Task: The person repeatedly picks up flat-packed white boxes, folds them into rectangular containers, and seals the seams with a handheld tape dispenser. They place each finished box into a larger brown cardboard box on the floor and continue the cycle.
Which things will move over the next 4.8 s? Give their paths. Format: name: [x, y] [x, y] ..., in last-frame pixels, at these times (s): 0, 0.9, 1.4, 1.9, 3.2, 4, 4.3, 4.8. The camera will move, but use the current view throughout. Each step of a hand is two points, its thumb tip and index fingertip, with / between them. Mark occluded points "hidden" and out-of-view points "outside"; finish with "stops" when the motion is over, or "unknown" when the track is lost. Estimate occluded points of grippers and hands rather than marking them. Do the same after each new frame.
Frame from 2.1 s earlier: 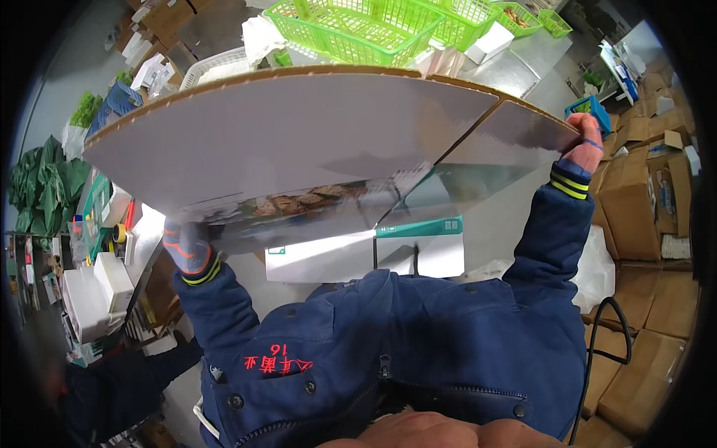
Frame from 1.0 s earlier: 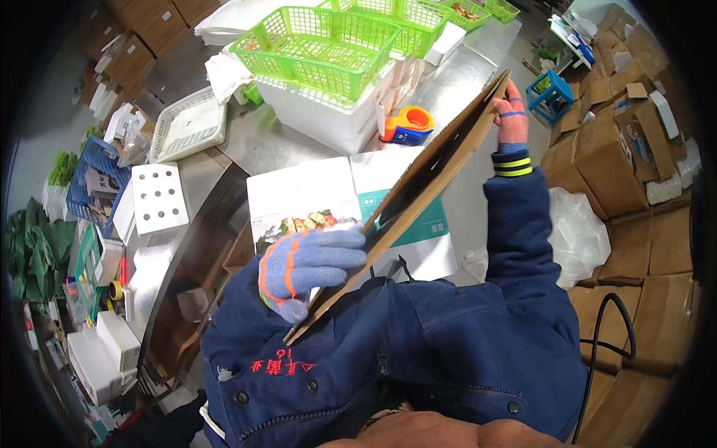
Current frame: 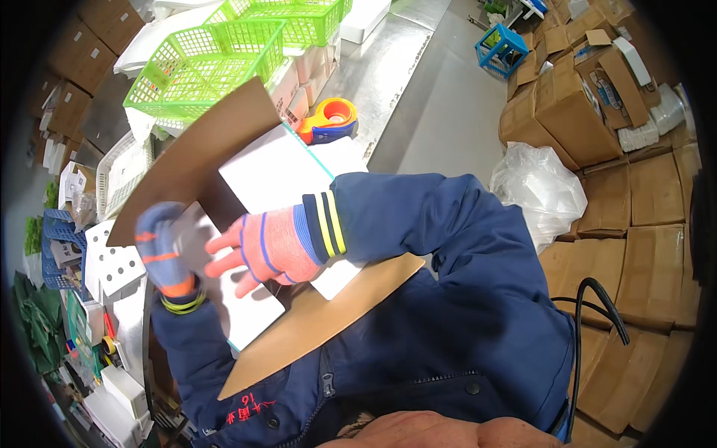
white printed carton with teal sides: [274, 235] [260, 251] [261, 242] [268, 238] [261, 250] [251, 244] stops
blue and orange tape dispenser: [329, 122] [329, 122] [329, 122] [329, 122] [166, 261] [189, 313] [187, 299] [190, 297]
left hand: [167, 227]/[161, 209] [160, 323]/[197, 272] [232, 308]/[208, 268] [258, 279]/[239, 233] [175, 277]/[189, 239] [169, 316]/[179, 297] [171, 298]/[182, 287] [175, 294]/[187, 283]
right hand: [279, 276]/[247, 295] [326, 189]/[323, 138] [317, 177]/[306, 139] [360, 144]/[356, 122] [229, 285]/[206, 254] [298, 182]/[313, 158] [265, 219]/[265, 189] [233, 259]/[237, 264]

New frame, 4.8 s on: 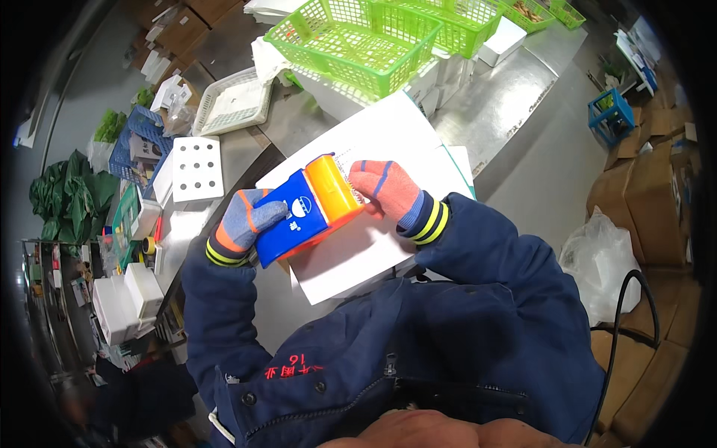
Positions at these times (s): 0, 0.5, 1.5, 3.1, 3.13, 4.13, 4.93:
white printed carton with teal sides: [358, 202] [358, 202] [369, 213] [260, 242] [264, 252] [296, 335] [296, 335]
blue and orange tape dispenser: [308, 209] [389, 174] [346, 209] hidden hidden [391, 392] [375, 385]
left hand: [284, 206]/[294, 206] [370, 174]/[360, 181] [331, 215]/[337, 207] [233, 349]/[231, 347] [231, 357]/[229, 354] [392, 396]/[397, 396] [376, 391]/[379, 389]
right hand: [358, 193]/[361, 198] [455, 158]/[458, 157] [435, 189]/[418, 138] [321, 160]/[285, 170] [294, 153]/[264, 171] [346, 305]/[339, 291] [328, 299]/[315, 292]

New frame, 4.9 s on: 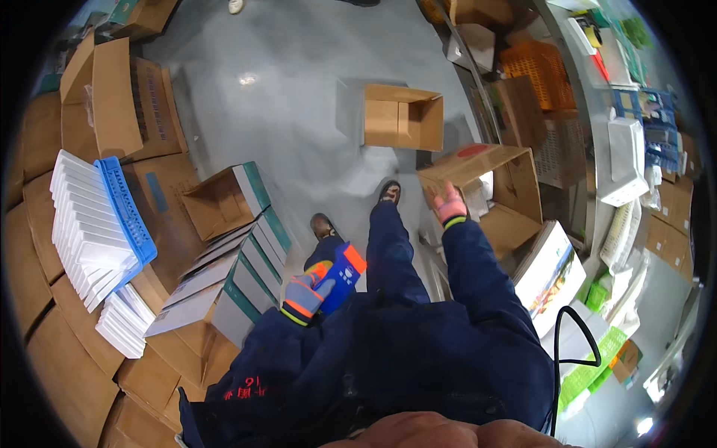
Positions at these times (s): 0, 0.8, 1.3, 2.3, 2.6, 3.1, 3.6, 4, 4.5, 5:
white printed carton with teal sides: [402, 118] [379, 113] [408, 47] [184, 17] [152, 87] [160, 157] [167, 154] [163, 160] [164, 167] [164, 167]
blue and orange tape dispenser: [338, 277] [367, 181] hidden hidden hidden hidden hidden hidden hidden [313, 285]
brown cardboard box with red print: [484, 204] [430, 204] stops
left hand: [333, 283]/[327, 277] [336, 242]/[330, 249] [292, 250]/[282, 267] [352, 194]/[373, 210] [376, 160]/[398, 171] [365, 148]/[391, 148] [388, 114]/[418, 106] [396, 98]/[426, 86] [394, 120]/[422, 107] [345, 250]/[361, 237]
right hand: [437, 198]/[449, 182] [407, 148]/[411, 150] [436, 90]/[433, 98] outside/[253, 1] [199, 43]/[203, 47] [210, 127]/[212, 130] [216, 121]/[218, 125] [216, 132]/[219, 134] [202, 149]/[219, 146] [242, 210]/[252, 205]

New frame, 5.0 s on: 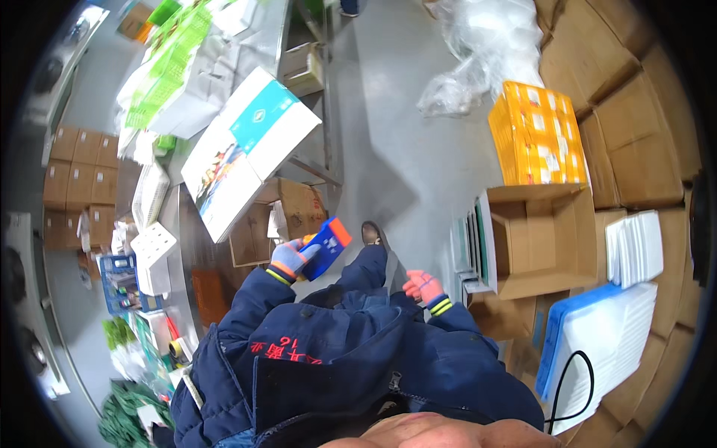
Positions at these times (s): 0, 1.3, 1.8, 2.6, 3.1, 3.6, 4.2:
white printed carton with teal sides: [243, 148] [263, 162] [252, 150] [194, 108] [208, 98] [205, 95] [218, 113]
blue and orange tape dispenser: [325, 248] [254, 57] [236, 49] stops
left hand: [317, 247]/[311, 246] [210, 214]/[202, 227] [197, 210]/[200, 220] [144, 175]/[148, 161] [144, 155]/[160, 122] [132, 150]/[154, 134] [211, 112]/[208, 118]
right hand: [413, 275]/[407, 274] [272, 54]/[278, 55] [289, 94]/[293, 87] outside [223, 8]/outside [223, 13]/[232, 5] [173, 48]/[155, 53]

